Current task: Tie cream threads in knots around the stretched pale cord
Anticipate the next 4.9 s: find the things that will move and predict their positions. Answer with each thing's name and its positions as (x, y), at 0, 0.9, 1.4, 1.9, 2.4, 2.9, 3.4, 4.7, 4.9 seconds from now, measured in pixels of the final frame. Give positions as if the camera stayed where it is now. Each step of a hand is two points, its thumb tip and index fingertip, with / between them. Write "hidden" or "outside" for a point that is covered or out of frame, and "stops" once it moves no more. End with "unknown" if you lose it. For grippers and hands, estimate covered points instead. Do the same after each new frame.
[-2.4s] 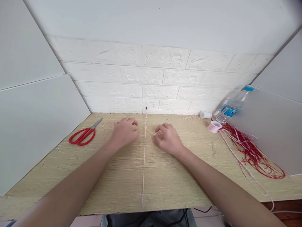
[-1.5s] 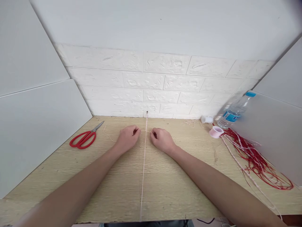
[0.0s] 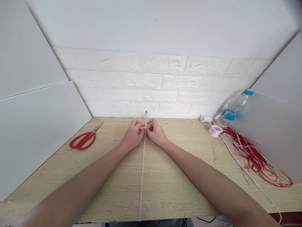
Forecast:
thin cream thread: (146, 127) (145, 127) (145, 128) (145, 129) (145, 129) (146, 129) (149, 130) (154, 138) (154, 139)
left hand: (144, 128)/(146, 127) (143, 127)/(142, 131) (144, 128)/(140, 134) (142, 129)/(141, 134) (144, 130)/(140, 136) (147, 137)/(146, 140) (147, 136)/(153, 129) (142, 135)/(139, 141) (142, 135)/(139, 141)
right hand: (148, 130)/(148, 125) (150, 127)/(148, 130) (148, 128)/(150, 131) (148, 128)/(149, 131) (148, 126)/(150, 130) (146, 131)/(146, 132) (154, 135)/(149, 136) (168, 134)/(165, 133) (171, 136)/(167, 135)

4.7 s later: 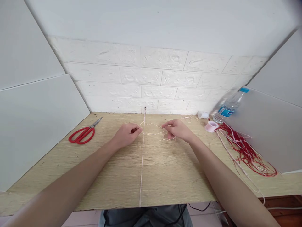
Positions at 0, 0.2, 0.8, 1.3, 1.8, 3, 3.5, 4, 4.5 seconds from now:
thin cream thread: (152, 132) (152, 133) (151, 131) (151, 130) (148, 132) (146, 136) (145, 136) (142, 134) (143, 132)
left hand: (141, 130)/(137, 135) (141, 129)/(138, 135) (141, 130)/(137, 136) (141, 130)/(137, 136) (141, 130)/(138, 135) (142, 136)/(143, 134) (143, 137)/(140, 139) (139, 125)/(137, 128) (134, 121)/(132, 122)
right hand: (166, 129)/(163, 128) (169, 132)/(165, 130) (170, 126)/(170, 127) (169, 128)/(170, 129) (156, 133)/(156, 136) (150, 139)/(151, 142) stops

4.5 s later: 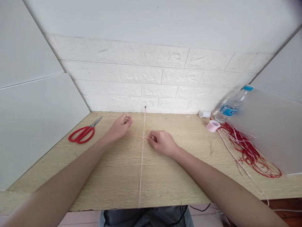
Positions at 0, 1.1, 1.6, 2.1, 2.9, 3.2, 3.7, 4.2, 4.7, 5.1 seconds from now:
left hand: (134, 120)/(132, 122) (131, 115)/(132, 122) (136, 119)/(131, 127) (142, 134)/(140, 136) (136, 122)/(133, 128) (133, 119)/(134, 123) (134, 125)/(125, 131) (133, 126)/(124, 131) stops
right hand: (150, 139)/(150, 142) (150, 136)/(150, 138) (151, 137)/(147, 136) (150, 137)/(146, 136) (150, 137)/(145, 132) (150, 137)/(147, 130) (158, 131)/(160, 127) (159, 133)/(160, 135) (161, 130)/(161, 131) (166, 130)/(162, 127)

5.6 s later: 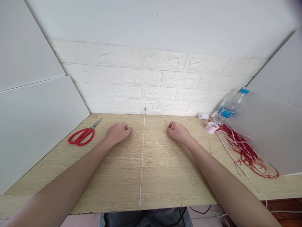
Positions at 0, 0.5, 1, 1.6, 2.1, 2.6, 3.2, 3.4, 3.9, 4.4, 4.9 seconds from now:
thin cream thread: (144, 132) (144, 133) (147, 131) (146, 129) (145, 129) (144, 129) (144, 129) (143, 128) (144, 126) stops
left hand: (130, 129)/(124, 134) (129, 128)/(124, 134) (129, 129)/(124, 134) (130, 129)/(124, 134) (131, 128)/(125, 131) (138, 130)/(138, 130) (140, 131)/(140, 132) (138, 130)/(138, 132) (130, 125)/(130, 127) (129, 124)/(129, 126) (130, 126)/(130, 120)
right hand: (170, 130)/(170, 130) (158, 135)/(162, 135) (162, 124)/(163, 121) (159, 131)/(157, 127) (157, 137)/(159, 138) (155, 135)/(154, 135) (149, 141)/(145, 133) (151, 138)/(147, 133) (159, 130)/(159, 136) (161, 128)/(160, 133) (162, 128)/(160, 128)

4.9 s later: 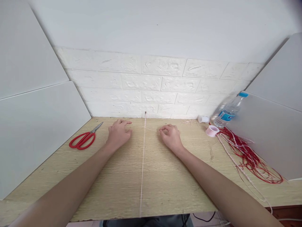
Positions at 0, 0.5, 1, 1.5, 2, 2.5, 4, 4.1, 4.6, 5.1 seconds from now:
thin cream thread: (145, 128) (145, 128) (145, 128) (145, 128) (145, 128) (145, 129) (145, 128) (145, 129) (152, 130) (150, 131)
left hand: (131, 129)/(131, 124) (141, 133)/(144, 125) (142, 130)/(144, 125) (142, 128)/(142, 130) (142, 129)/(141, 135) (142, 129)/(141, 134) (144, 129)/(145, 130) (143, 128)/(144, 130) (137, 126)/(136, 129) (134, 129)/(131, 133)
right hand: (163, 131)/(161, 132) (154, 135)/(151, 121) (146, 130)/(144, 126) (148, 128)/(145, 129) (147, 129)/(148, 132) (147, 129)/(150, 132) (148, 129)/(149, 131) (148, 129)/(149, 131) (167, 125)/(168, 125) (181, 117)/(185, 114)

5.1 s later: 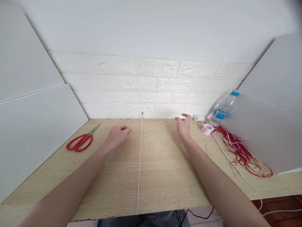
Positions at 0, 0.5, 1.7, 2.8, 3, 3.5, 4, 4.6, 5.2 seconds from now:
thin cream thread: (146, 131) (140, 136) (149, 130) (146, 130) (145, 129) (142, 132) (141, 134) stops
left hand: (131, 130)/(128, 135) (140, 131)/(141, 135) (135, 132)/(134, 134) (134, 131)/(134, 133) (134, 131)/(134, 133) (135, 131)/(135, 133) (138, 133)/(137, 135) (139, 136)/(138, 141) (140, 139)/(139, 139)
right hand: (177, 117)/(180, 114) (139, 140)/(138, 140) (171, 127)/(171, 126) (163, 126)/(163, 128) (158, 126)/(156, 122) (150, 144)/(142, 132) (152, 145)/(141, 133) (147, 144)/(140, 132) (146, 143)/(140, 133)

